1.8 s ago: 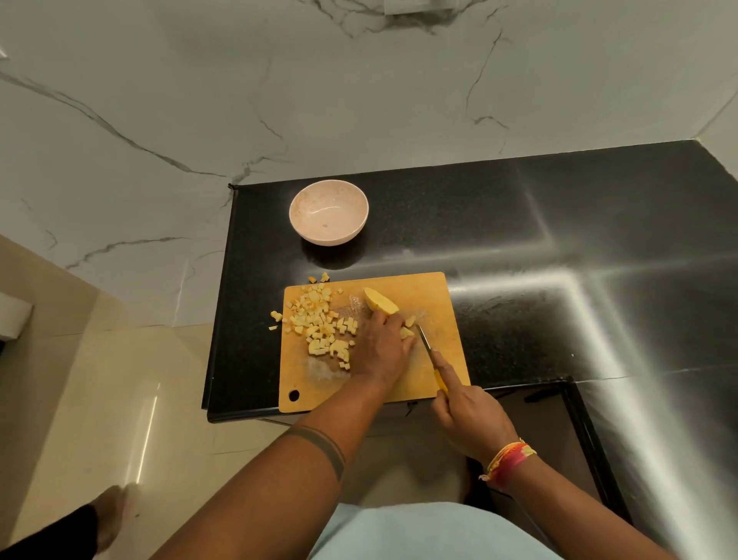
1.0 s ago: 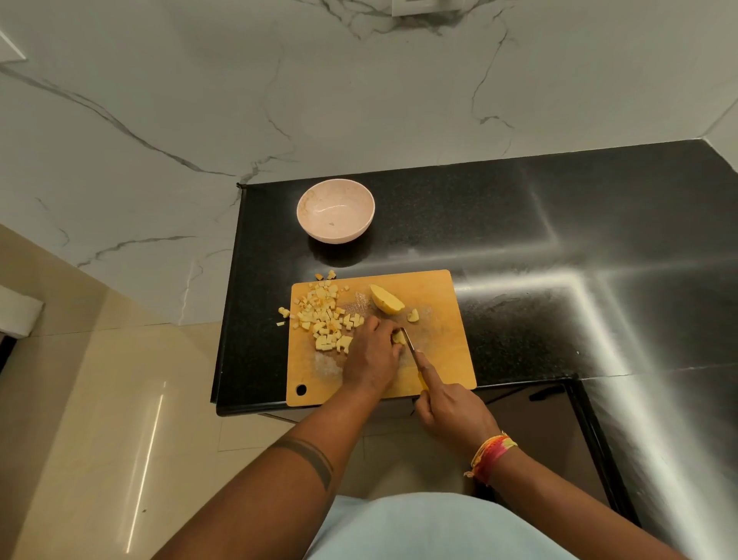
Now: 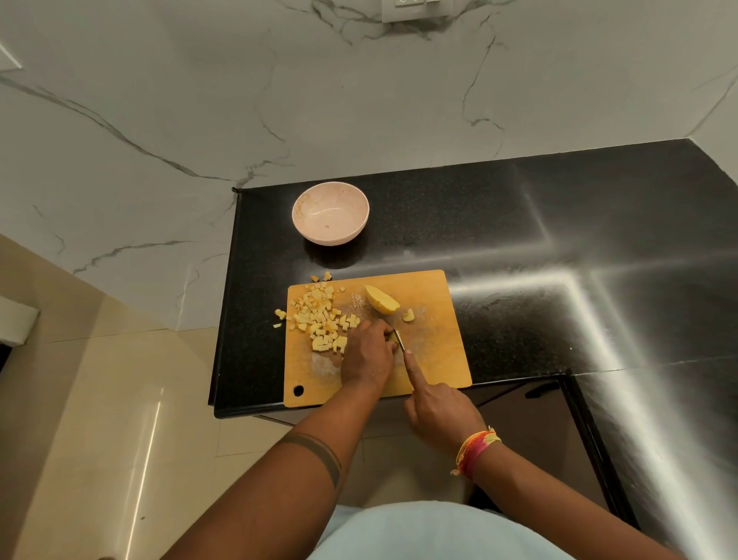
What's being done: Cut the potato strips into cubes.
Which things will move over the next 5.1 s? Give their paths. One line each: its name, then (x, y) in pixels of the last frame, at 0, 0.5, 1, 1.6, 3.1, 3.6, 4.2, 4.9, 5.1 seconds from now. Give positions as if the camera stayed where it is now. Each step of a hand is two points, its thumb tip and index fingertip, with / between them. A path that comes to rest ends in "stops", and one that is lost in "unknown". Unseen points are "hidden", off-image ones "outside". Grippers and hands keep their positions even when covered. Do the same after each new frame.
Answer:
yellow-handled knife: (406, 356) (415, 371) (398, 348) (425, 366) (398, 345) (405, 364) (395, 348) (405, 366) (415, 356)
right hand: (411, 397)/(412, 346) (423, 414)/(422, 360) (404, 389)/(405, 341) (434, 406)/(434, 354) (401, 385)/(404, 338) (411, 412)/(413, 358) (400, 392)/(403, 342) (415, 410)/(413, 356) (420, 400)/(424, 348)

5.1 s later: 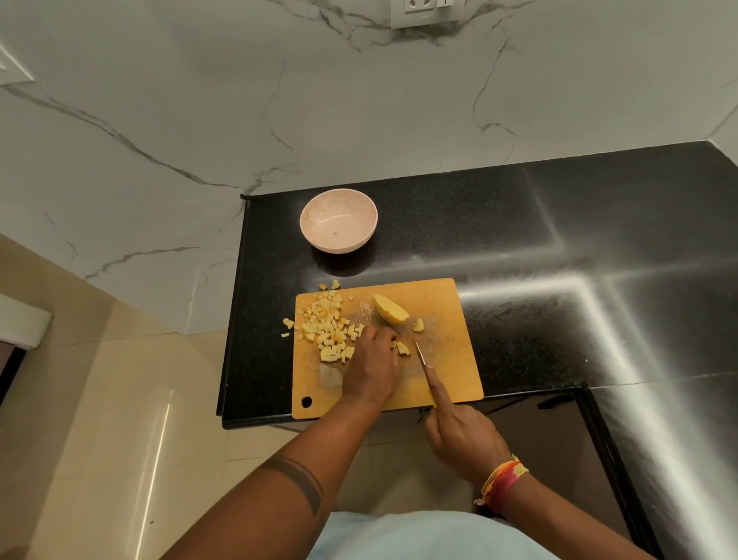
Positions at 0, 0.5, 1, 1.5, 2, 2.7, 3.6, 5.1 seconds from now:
yellow-handled knife: (426, 368) (387, 351) (441, 354) (440, 357) (434, 353) (434, 353) (433, 359) (425, 368)
bunch of potato strips: (400, 348) (374, 344) (351, 357) (351, 357) (351, 357) hidden hidden hidden
small potato piece: (417, 326) (417, 326) (422, 326) hidden hidden hidden (412, 343) (409, 341)
left hand: (395, 347)/(396, 336) (366, 334)/(367, 328) (424, 325)/(419, 316) (416, 334)/(413, 335) (412, 327)/(411, 323) (402, 335)/(396, 326) (409, 344)/(409, 334) (407, 342)/(407, 336)
right hand: (431, 414)/(435, 361) (395, 395)/(395, 344) (445, 395)/(447, 345) (447, 397)/(448, 348) (441, 389)/(443, 343) (440, 390)/(441, 344) (439, 395)/(440, 348) (433, 409)/(434, 358)

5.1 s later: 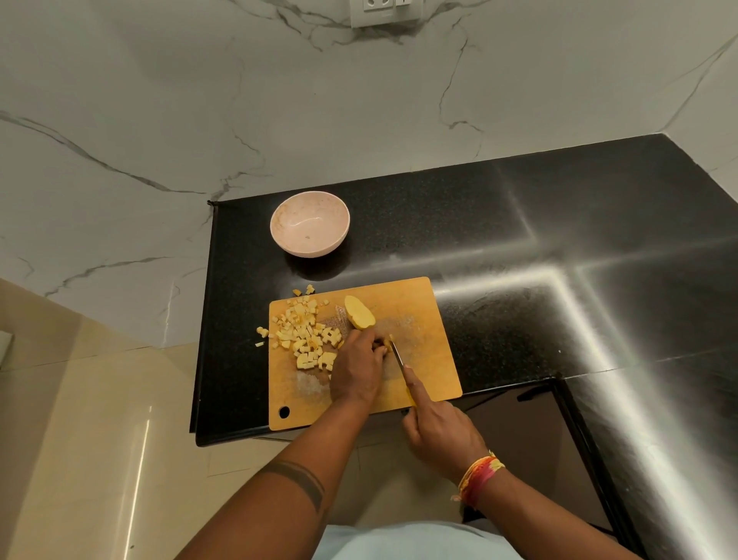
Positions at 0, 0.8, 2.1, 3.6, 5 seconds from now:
right hand: (412, 410)/(411, 358) (419, 413)/(417, 361) (412, 401)/(407, 351) (426, 404)/(421, 355) (422, 407)/(422, 354)

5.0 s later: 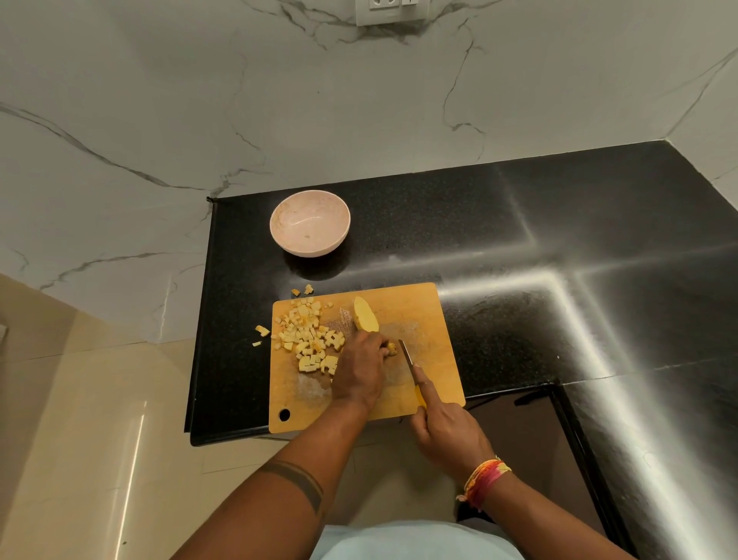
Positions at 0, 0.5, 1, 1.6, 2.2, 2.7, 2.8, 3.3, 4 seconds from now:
yellow-handled knife: (412, 369) (405, 379) (410, 372) (401, 364) (406, 389) (392, 375) (373, 377) (390, 364) (423, 341)
potato wedge: (366, 314) (366, 314) (366, 314) (366, 314) (366, 314) (366, 314) (366, 314) (366, 314) (393, 327)
left hand: (384, 344)/(386, 339) (388, 347)/(387, 344) (392, 348)/(389, 343) (386, 348)/(388, 346) (389, 348)/(387, 345) (369, 352)/(372, 346) (361, 352)/(364, 346) (351, 320)/(351, 310) (401, 333)/(397, 313)
right hand: (419, 411)/(420, 358) (409, 429)/(415, 373) (415, 419)/(417, 365) (408, 407)/(408, 355) (419, 436)/(414, 379) (393, 426)/(396, 369) (378, 429)/(380, 371) (403, 407)/(398, 355) (431, 373)/(425, 333)

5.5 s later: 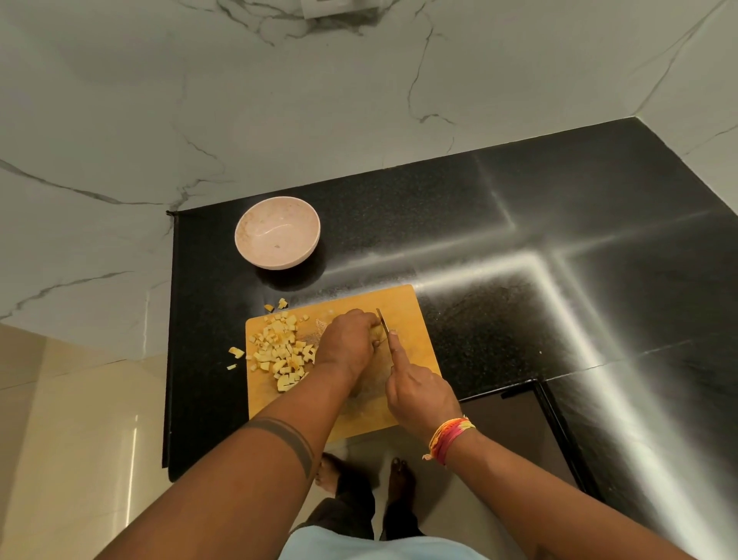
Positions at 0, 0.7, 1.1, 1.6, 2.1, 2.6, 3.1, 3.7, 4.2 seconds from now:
yellow-handled knife: (387, 335) (395, 357) (401, 362) (387, 336) (395, 360) (404, 364) (385, 338) (392, 365) (388, 351)
left hand: (371, 335)/(379, 316) (371, 338)/(377, 317) (370, 337)/(377, 315) (369, 332)/(377, 318) (366, 333)/(375, 315) (370, 335)/(374, 315) (368, 332)/(372, 320) (363, 335)/(370, 316) (363, 335)/(370, 328)
right hand: (399, 371)/(401, 327) (406, 401)/(407, 351) (410, 404)/(413, 354) (395, 367)/(396, 326) (404, 403)/(405, 354) (413, 402)/(414, 353) (395, 369)/(394, 328) (403, 407)/(402, 356) (396, 390)/(396, 342)

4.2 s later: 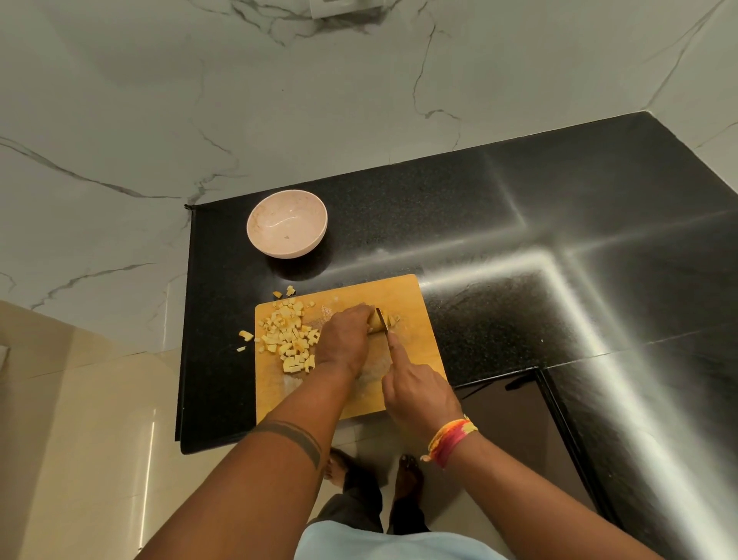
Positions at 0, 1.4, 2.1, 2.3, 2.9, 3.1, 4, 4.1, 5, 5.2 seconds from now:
yellow-handled knife: (387, 333) (378, 323) (387, 354) (390, 358) (365, 311) (366, 318) (364, 319) (361, 312) (365, 330) (361, 323)
left hand: (364, 318)/(372, 313) (362, 318)/(368, 313) (361, 321)/(363, 304) (362, 324)/(364, 306) (360, 317)/(364, 312) (357, 320)/(364, 313) (353, 318)/(360, 314) stops
right hand: (395, 369)/(396, 325) (385, 354)/(385, 316) (395, 395)/(396, 349) (399, 399)/(400, 350) (370, 334)/(372, 303) (370, 345)/(373, 312) (371, 346)/(372, 311) (366, 338)/(368, 306) (373, 367)/(374, 324) (366, 351)/(366, 314)

